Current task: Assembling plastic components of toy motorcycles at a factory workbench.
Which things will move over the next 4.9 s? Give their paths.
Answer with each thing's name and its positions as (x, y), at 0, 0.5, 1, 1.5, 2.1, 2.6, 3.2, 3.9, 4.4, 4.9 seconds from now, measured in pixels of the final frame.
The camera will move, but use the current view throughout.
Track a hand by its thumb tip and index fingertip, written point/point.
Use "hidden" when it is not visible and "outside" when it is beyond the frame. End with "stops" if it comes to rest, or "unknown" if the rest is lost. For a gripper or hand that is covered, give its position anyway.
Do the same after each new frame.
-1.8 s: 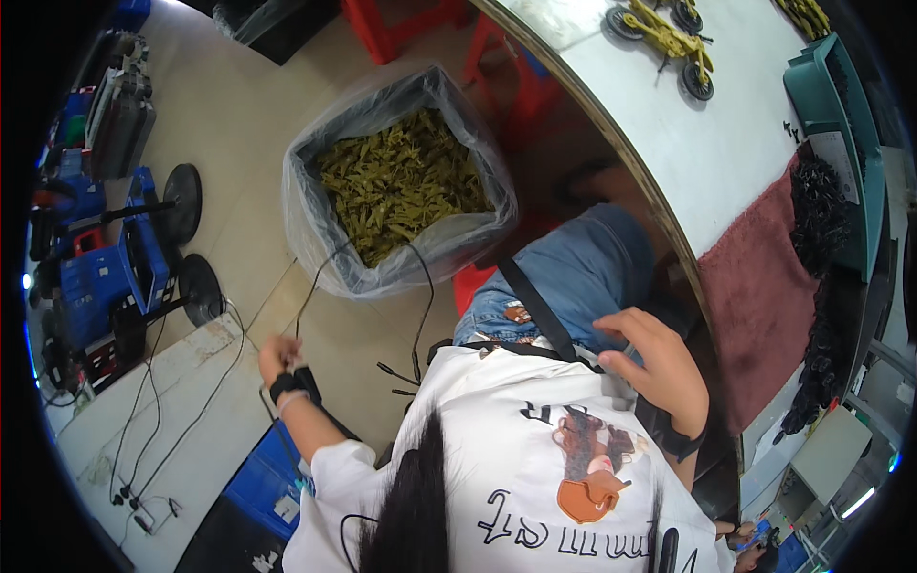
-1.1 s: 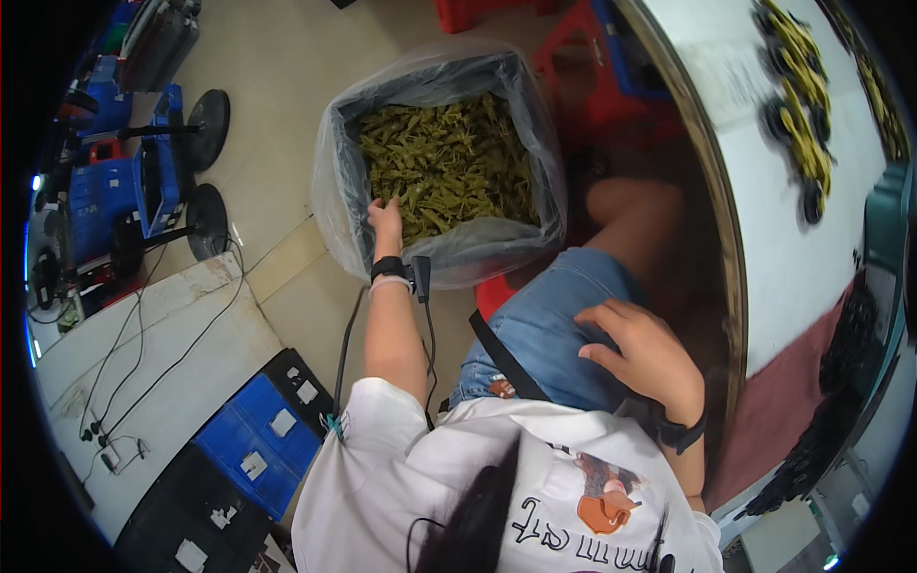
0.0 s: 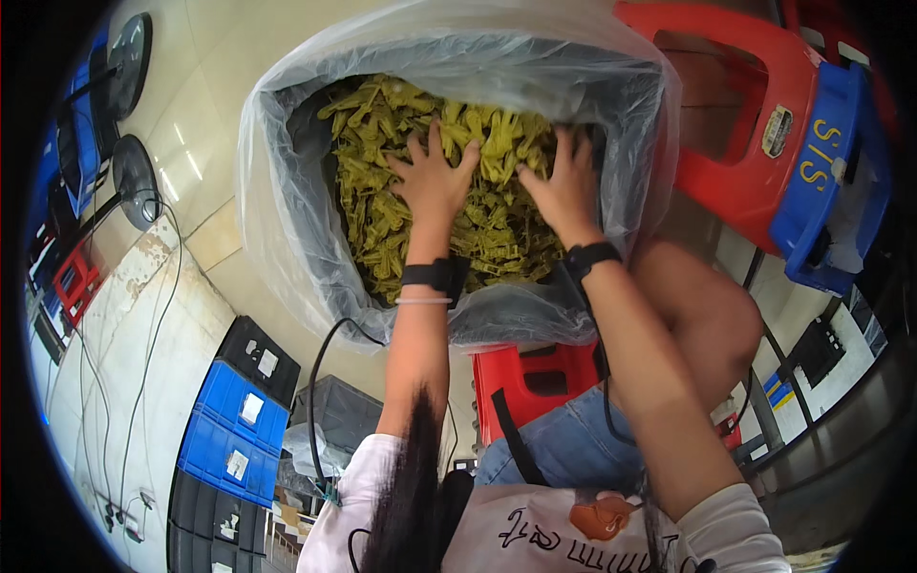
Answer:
bunch of yellow plastic motorcycle bodies: hidden (509, 161) (506, 175) (503, 183) (493, 191) (456, 223) (430, 349) hidden hidden (837, 432)
left hand: (479, 146)/(429, 126) (494, 153)/(441, 124) (491, 155)/(459, 146) (498, 168)/(484, 152) (473, 175)/(460, 146) (406, 224)/(408, 168) (427, 541)/(356, 397) unknown
right hand: (520, 167)/(561, 126) (533, 139)/(564, 109) (509, 167)/(534, 137) (514, 174)/(522, 154) (487, 171)/(496, 148) (440, 222)/(455, 162) (514, 524)/(510, 371) unknown

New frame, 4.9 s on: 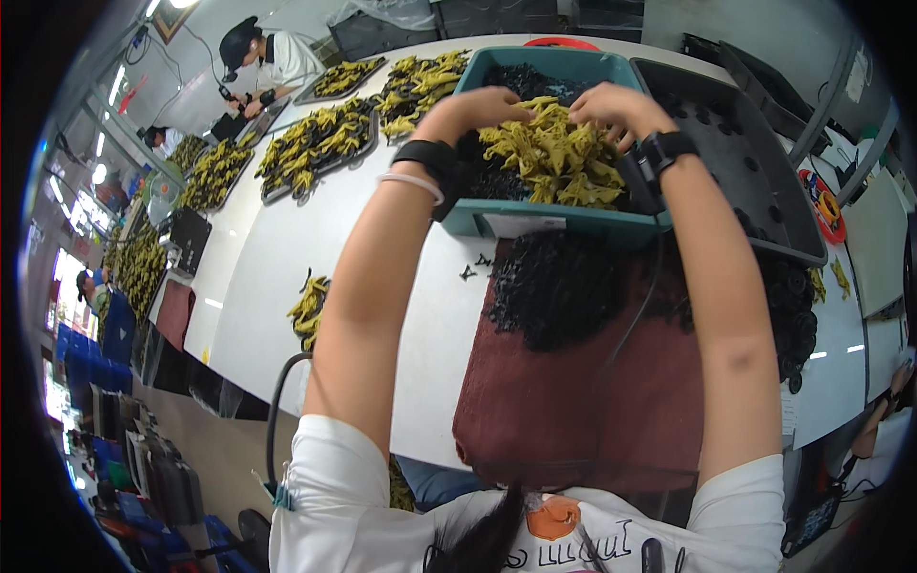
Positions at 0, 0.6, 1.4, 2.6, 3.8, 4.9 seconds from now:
bunch of yellow plastic motorcycle bodies: (552, 150) (505, 136) stops
bunch of yellow plastic motorcycle bodies: hidden hidden hidden hidden (409, 461) (352, 467)
left hand: (543, 123)/(518, 103) (259, 494)/(270, 501) (358, 440)/(354, 448) (398, 454)/(391, 464) (402, 462)/(397, 457) (340, 466)/(337, 461)
right hand: (571, 118)/(579, 117) (230, 477)/(250, 475) (367, 426)/(370, 410) (392, 449)/(390, 434) (390, 458)/(401, 446) (332, 463)/(344, 448)

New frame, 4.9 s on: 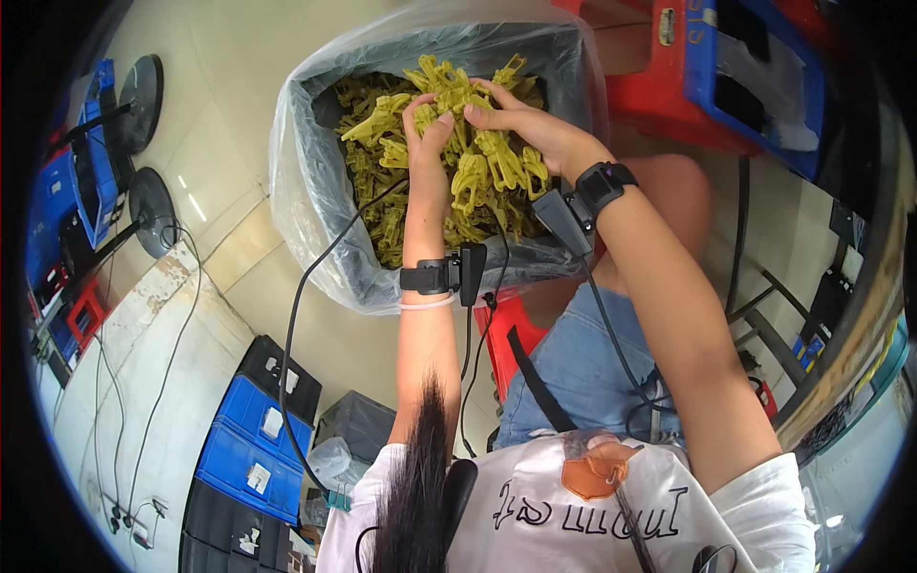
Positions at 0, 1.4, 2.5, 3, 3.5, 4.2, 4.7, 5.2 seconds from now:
bunch of yellow plastic motorcycle bodies: (466, 136) (583, 275) hidden (883, 376) (880, 381) (875, 393) (875, 393) hidden
left hand: (447, 116)/(435, 93) (322, 174)/outside unknown
right hand: (461, 109)/(471, 87) (755, 566)/outside unknown

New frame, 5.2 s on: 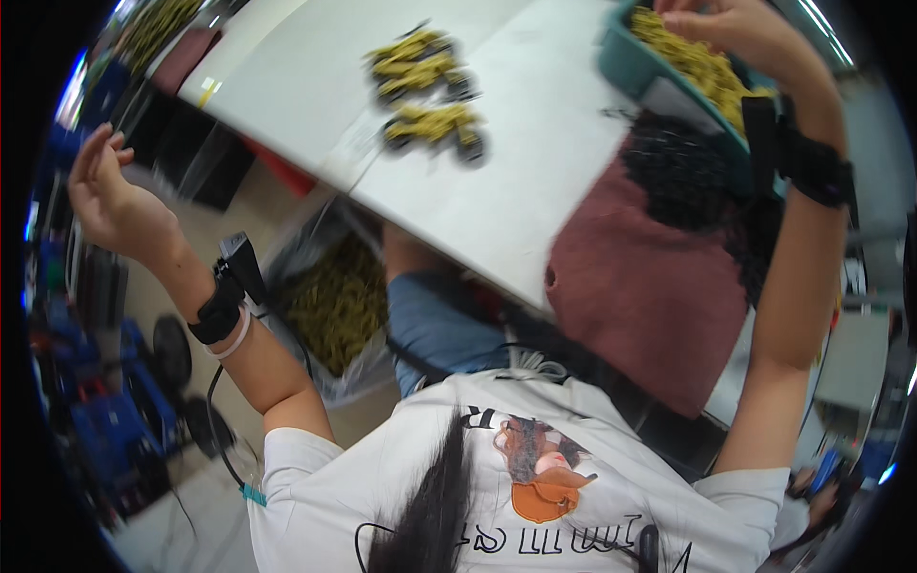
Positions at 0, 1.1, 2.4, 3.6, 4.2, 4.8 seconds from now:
left hand: (105, 148)/(105, 128) (389, 355)/(366, 318) (363, 342)/(350, 354) (366, 347)/(357, 356) (353, 338)/(352, 341) (345, 325)/(339, 334)
right hand: (674, 27)/(673, 22) (381, 306)/(411, 296) (377, 318)/(394, 303) (376, 314)/(399, 309) (372, 317)/(395, 308) (353, 322)/(367, 299)

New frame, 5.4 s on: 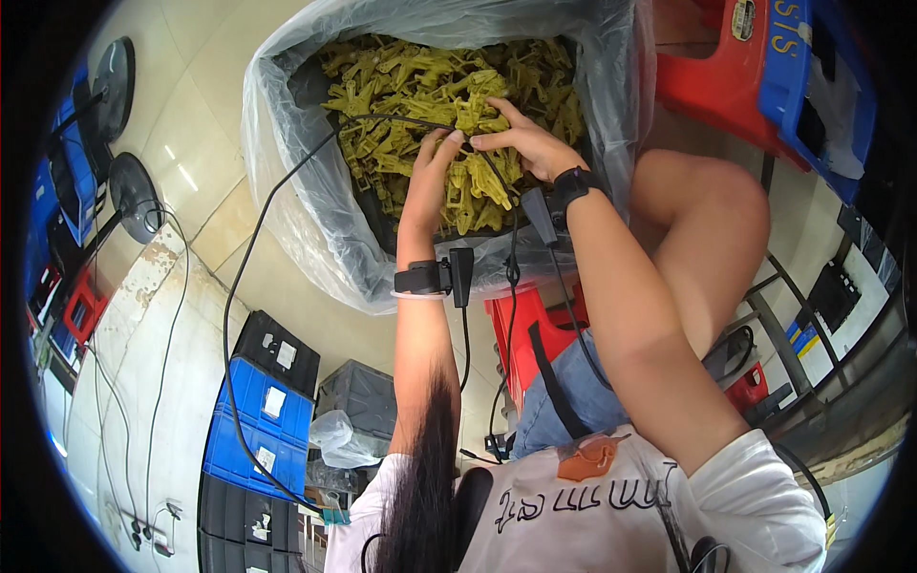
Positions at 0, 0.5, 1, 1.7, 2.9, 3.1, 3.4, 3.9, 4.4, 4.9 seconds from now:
handful of yellow plastic motorcycle bodies: (477, 122) (489, 135) (482, 143) (511, 128) (638, 190) (625, 204) (620, 234) (634, 231) (656, 271) (703, 394)
handful of yellow plastic motorcycle bodies: (470, 186) (467, 201) (462, 222) (394, 249) (492, 346) (475, 354) (480, 367) (471, 309) (474, 213) (519, 252)
left hand: (460, 137)/(444, 126) (479, 186)/(462, 141) (486, 207)/(468, 166) (396, 239)/(379, 224) (477, 369)/(470, 316) (449, 383)/(449, 330) (463, 384)/(469, 346) (456, 314)/(458, 286) (475, 192)/(472, 175) (501, 259)/(509, 220)
right hand: (474, 144)/(486, 106) (485, 150)/(486, 116) (490, 168)/(483, 129) (525, 140)/(511, 104) (648, 236)/(666, 138) (625, 255)/(644, 162) (626, 264)/(649, 193) (639, 264)/(666, 194) (673, 300)/(697, 234) (679, 418)/(725, 361)

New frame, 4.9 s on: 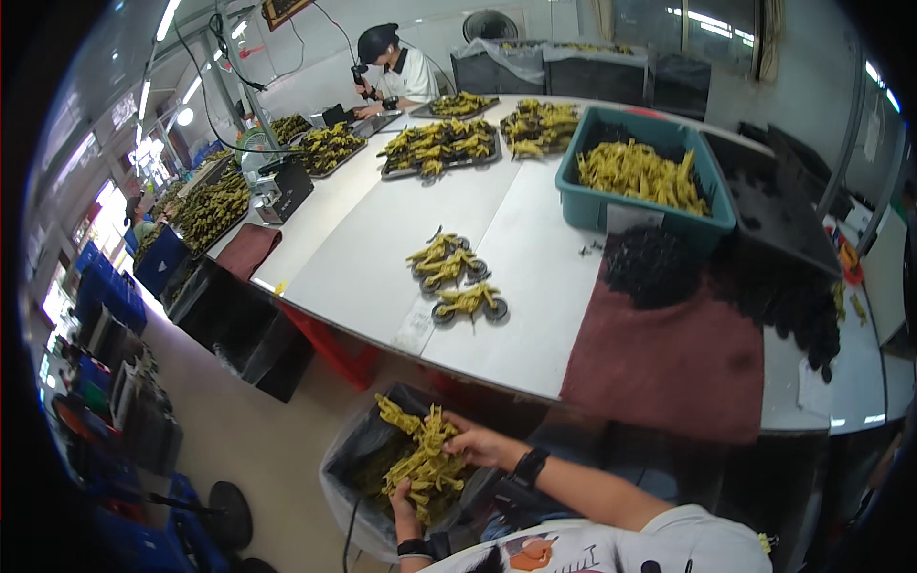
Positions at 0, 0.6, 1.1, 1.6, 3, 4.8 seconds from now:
handful of yellow plastic motorcycle bodies: (427, 434) (541, 362) (730, 131) (693, 188) hidden hidden
handful of yellow plastic motorcycle bodies: (420, 480) (415, 480) (583, 222) (609, 284) (534, 485) (604, 173)
left hand: (405, 482)/(407, 472) (385, 493)/(374, 463) (561, 196)/(536, 174) (599, 287)/(571, 253) (530, 533)/(538, 489) (630, 162)/(608, 144)
right hand: (447, 450)/(427, 420) (568, 390)/(553, 308) (762, 127)/(749, 109) (684, 193)/(697, 173) (525, 443)/(499, 445) (766, 232)/(760, 218)

